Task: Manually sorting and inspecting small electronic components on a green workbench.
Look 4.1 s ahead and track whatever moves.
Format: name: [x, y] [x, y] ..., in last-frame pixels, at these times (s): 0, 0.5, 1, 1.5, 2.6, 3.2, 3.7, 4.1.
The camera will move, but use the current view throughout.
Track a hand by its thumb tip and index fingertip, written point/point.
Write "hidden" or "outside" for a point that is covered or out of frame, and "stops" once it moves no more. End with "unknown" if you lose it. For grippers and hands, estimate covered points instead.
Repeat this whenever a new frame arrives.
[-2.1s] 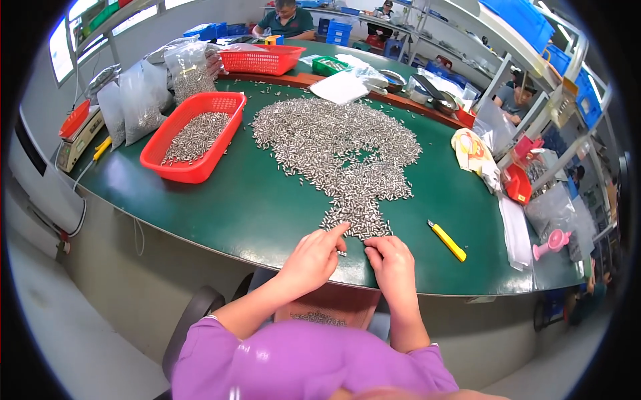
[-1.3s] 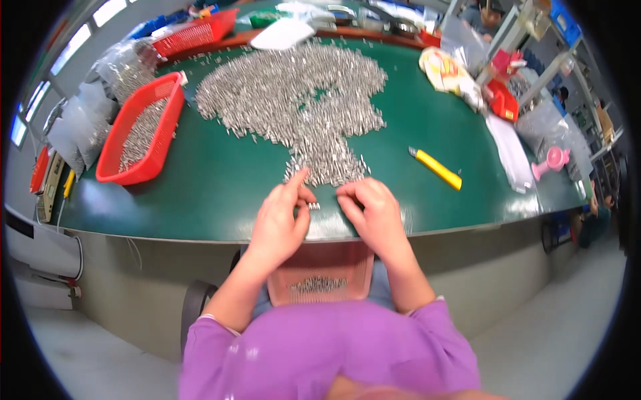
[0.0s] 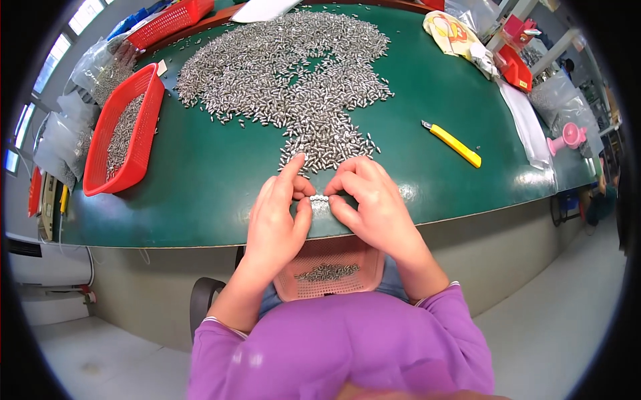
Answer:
bunch of small silver metal components: [319, 198] [328, 225] hidden hidden hidden hidden hidden hidden
bunch of small silver metal components: hidden hidden hidden [316, 179] [324, 195] [321, 197] [316, 200] [315, 200]
left hand: [299, 200]/[302, 154] [309, 217]/[318, 177] [282, 184]/[263, 147] [313, 194]/[311, 165] [311, 203]/[322, 164] [316, 205]/[322, 166] [305, 207]/[317, 167] [304, 210]/[314, 168]
right hand: [336, 199]/[334, 190] [338, 220]/[339, 215] [351, 182]/[361, 159] [334, 194]/[331, 179] [341, 196]/[340, 186] [337, 202]/[339, 192] [332, 204]/[333, 196] [332, 204]/[334, 198]

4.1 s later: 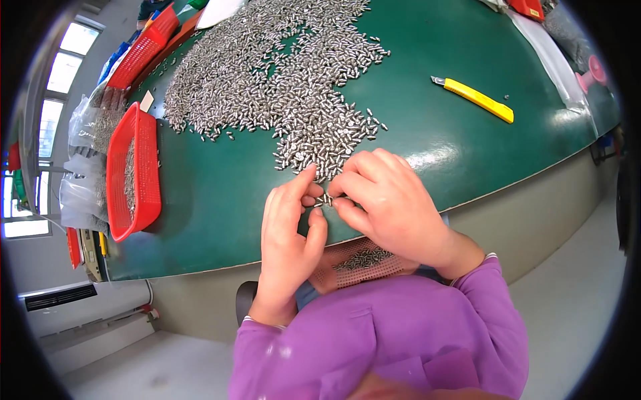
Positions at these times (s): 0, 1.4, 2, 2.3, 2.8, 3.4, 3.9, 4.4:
bunch of small silver metal components: [324, 200] [327, 201] [329, 205] [327, 203] [325, 204] [327, 210] [328, 209] [343, 244]
left hand: [317, 210]/[313, 166] [316, 213]/[313, 174] [320, 217]/[303, 169] [315, 214]/[291, 164] [318, 211]/[286, 160] [323, 215]/[295, 162] [314, 217]/[295, 164] [323, 239]/[335, 192]
right hand: [343, 202]/[343, 195] [342, 204]/[346, 196] [347, 206]/[348, 198] [348, 204]/[348, 198] [342, 203]/[344, 196] [342, 210]/[343, 204] [349, 207]/[342, 201] [361, 232]/[358, 228]

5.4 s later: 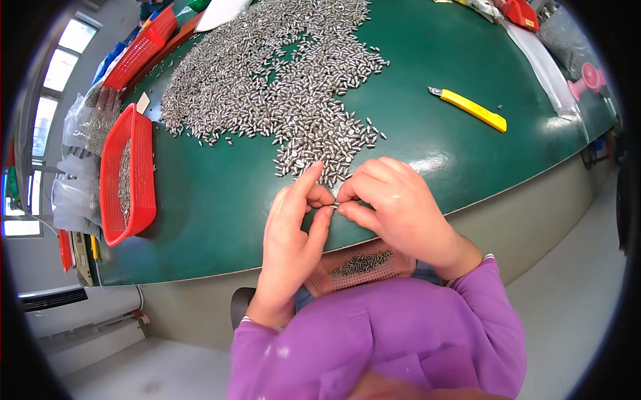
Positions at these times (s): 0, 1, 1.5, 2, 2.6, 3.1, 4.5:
left hand: [325, 210]/[321, 164] [323, 217]/[300, 166] [321, 215]/[300, 164] [324, 222]/[302, 163] [317, 223]/[291, 163] [325, 219]/[299, 163] [321, 220]/[304, 162]

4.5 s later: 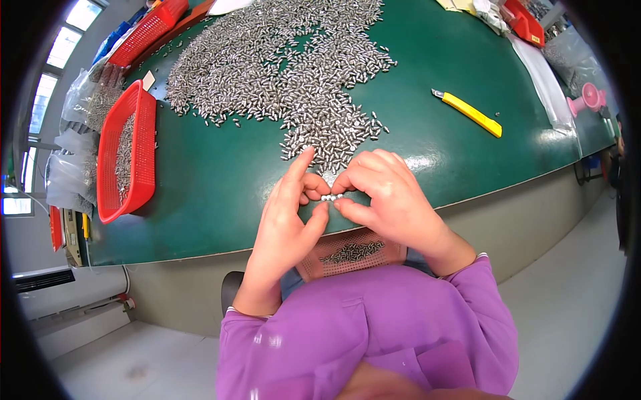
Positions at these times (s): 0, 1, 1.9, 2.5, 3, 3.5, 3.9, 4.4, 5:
bunch of small silver metal components: hidden [332, 177] [336, 185] [332, 184] [329, 189] [329, 192] stops
left hand: [321, 205]/[310, 148] [327, 187]/[317, 135] [330, 193]/[332, 146] [326, 192]/[323, 142] [325, 192]/[326, 144] [324, 194]/[322, 145] [320, 201]/[321, 153] [322, 206]/[312, 150] [313, 198]/[309, 147]
right hand: [344, 201]/[346, 192] [350, 181]/[349, 169] [354, 188]/[358, 179] [351, 188]/[357, 178] [351, 192]/[347, 184] [349, 199]/[347, 191] [345, 199]/[345, 191] [349, 200]/[343, 183] unknown

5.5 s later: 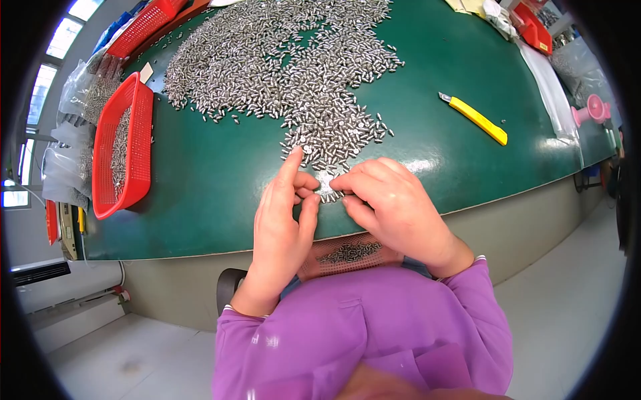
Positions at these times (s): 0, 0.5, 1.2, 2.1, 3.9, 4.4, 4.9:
left hand: [311, 198]/[297, 146] [313, 199]/[300, 150] [322, 206]/[315, 156] [318, 210]/[314, 156] [326, 200]/[325, 152] [325, 202]/[322, 151] [326, 201]/[321, 147]
right hand: [351, 200]/[341, 186] [350, 195]/[341, 182] [344, 207]/[346, 199] [346, 211]/[350, 196] [350, 202]/[360, 190] [356, 194]/[346, 185] [362, 199]/[353, 191]

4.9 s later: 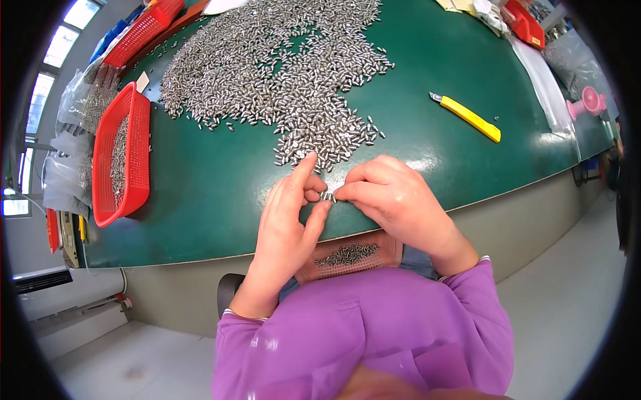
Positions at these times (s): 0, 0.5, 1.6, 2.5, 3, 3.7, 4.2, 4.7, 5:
bunch of small silver metal components: [327, 197] [330, 198] [327, 199] [329, 204] [329, 202] [330, 201] [345, 251] hidden hidden
left hand: [321, 204]/[314, 152] [320, 207]/[315, 153] [319, 210]/[316, 152] [320, 207]/[316, 163] [320, 211]/[316, 161] [309, 205]/[310, 157] [322, 244]/[338, 201] [318, 191]/[305, 138] [318, 201]/[309, 148]
right hand: [356, 201]/[347, 194] [350, 205]/[346, 192] [342, 207]/[341, 194] [339, 207]/[344, 199] [341, 211]/[344, 198] [351, 199]/[344, 189] [356, 235]/[352, 232] [340, 183]/[335, 169] [346, 193]/[340, 181]

